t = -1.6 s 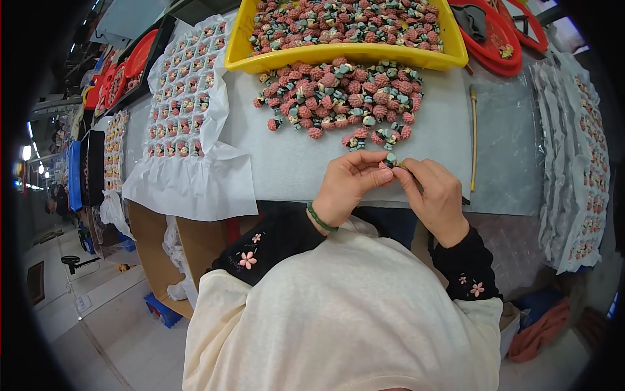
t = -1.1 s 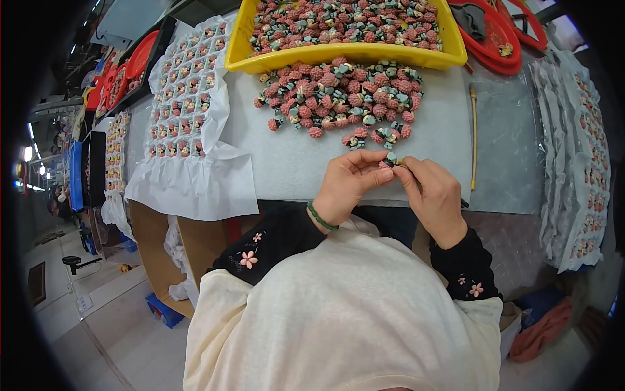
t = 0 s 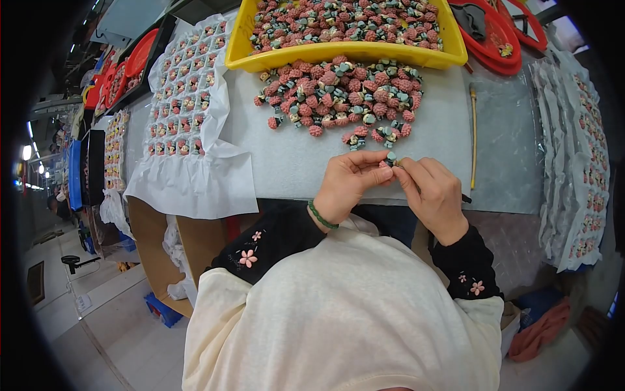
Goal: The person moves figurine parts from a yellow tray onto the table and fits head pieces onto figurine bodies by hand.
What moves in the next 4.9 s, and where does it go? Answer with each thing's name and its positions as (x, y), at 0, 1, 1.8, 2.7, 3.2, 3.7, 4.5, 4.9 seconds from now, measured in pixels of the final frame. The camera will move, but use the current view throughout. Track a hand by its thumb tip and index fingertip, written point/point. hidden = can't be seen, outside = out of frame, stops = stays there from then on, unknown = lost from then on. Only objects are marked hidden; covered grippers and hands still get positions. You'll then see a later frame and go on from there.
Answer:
small pink and teal figurine: (389, 161) (389, 163) (391, 164) hidden hidden hidden (377, 162) (305, 148)
black craft knife: (430, 181) (427, 181) (429, 181) (426, 183) (424, 184) (420, 185) (426, 157) (365, 159)

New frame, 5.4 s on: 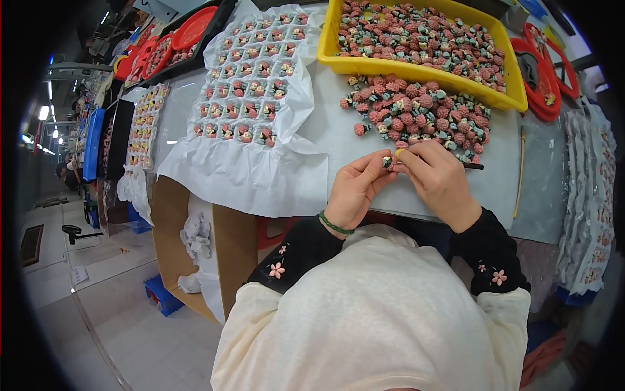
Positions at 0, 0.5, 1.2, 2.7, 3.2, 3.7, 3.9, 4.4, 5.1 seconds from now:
black craft knife: (467, 165) (466, 166) (464, 163) (464, 172) (465, 171) (465, 171) (466, 173) (467, 173) (465, 180)

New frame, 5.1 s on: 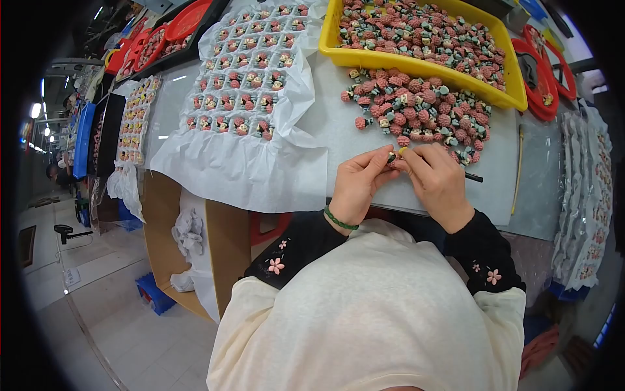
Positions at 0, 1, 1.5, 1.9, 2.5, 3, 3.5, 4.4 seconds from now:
black craft knife: (469, 176) (469, 175) (469, 175) (426, 166) (422, 177) (422, 181) stops
right hand: (405, 163)/(407, 153) (404, 164)/(408, 155) (405, 165)/(408, 157) (411, 161)/(413, 149) (407, 170)/(409, 162) stops

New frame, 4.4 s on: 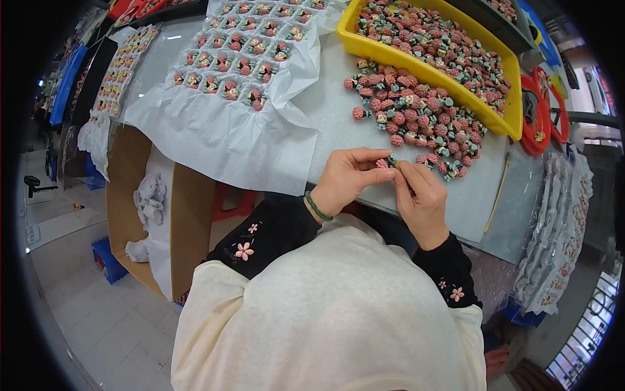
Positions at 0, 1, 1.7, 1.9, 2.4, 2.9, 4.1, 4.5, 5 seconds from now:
small pink and teal figurine: (386, 162) (385, 162) (384, 161) (385, 161) hidden hidden (385, 163) (386, 162) (404, 168)
black craft knife: (410, 188) (410, 188) (409, 188) (409, 189) (409, 189) (409, 190) (410, 191) (409, 192) (441, 183)

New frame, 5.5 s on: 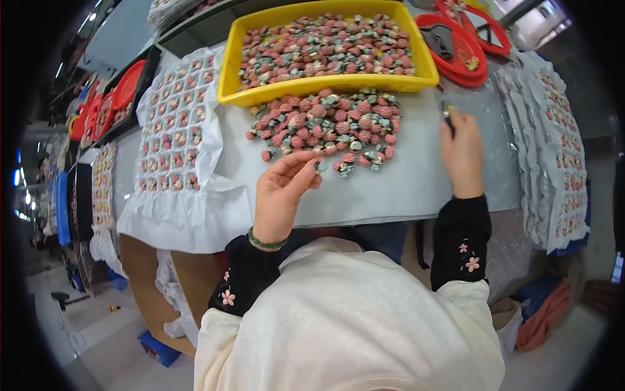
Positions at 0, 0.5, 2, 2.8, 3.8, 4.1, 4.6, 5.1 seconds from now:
small pink and teal figurine: (318, 167) (302, 170) (306, 163) (334, 157) stops
black craft knife: (449, 123) (466, 123) hidden (471, 145) stops
small red sandpaper piece: hidden hidden (469, 101) (361, 146) (327, 152) stops
left hand: (310, 168)/(313, 152) (291, 168)/(300, 153) (290, 160)/(298, 153) (334, 172)/(334, 145) (330, 169)/(326, 143) (329, 162)/(327, 141) (332, 164)/(329, 143) (332, 168)/(328, 146)
right hand: (447, 125)/(452, 110) (459, 120)/(465, 109) (465, 103)/(470, 96) (370, 148)/(365, 136) (337, 156)/(339, 151) (340, 154)/(342, 150) unknown

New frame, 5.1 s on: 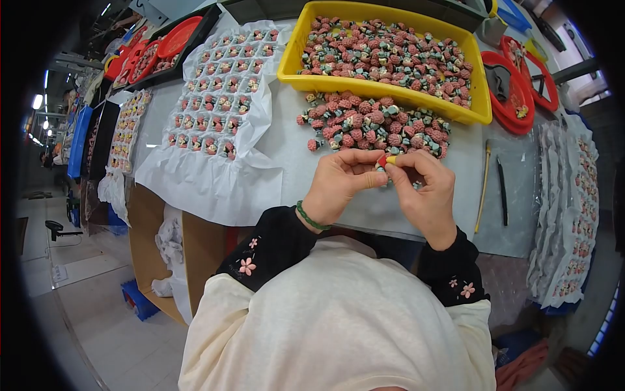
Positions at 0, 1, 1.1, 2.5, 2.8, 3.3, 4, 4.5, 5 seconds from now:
small pink and teal figurine: (381, 167) (373, 160) (373, 161) (330, 185) (331, 183) (331, 184) (333, 182) (334, 181) hidden
small red sandpaper piece: (382, 160) (444, 159) (458, 156) hidden hidden hidden hidden hidden hidden
strip of yellow tape: hidden hidden hidden (507, 15) (502, 17) (501, 18) (501, 16) (501, 22) (496, 24)
left hand: (382, 178)/(381, 154) (371, 175)/(371, 149) (372, 178)/(372, 150) (323, 182)/(328, 171) stops
right hand: (393, 167)/(396, 164) (448, 165)/(451, 162) (461, 161)/(465, 158) (523, 51)/(523, 51) (510, 21)/(509, 26) (503, 18)/(508, 25) (508, 19)/(517, 21) (503, 26)/(506, 27) (486, 34)/(486, 33)

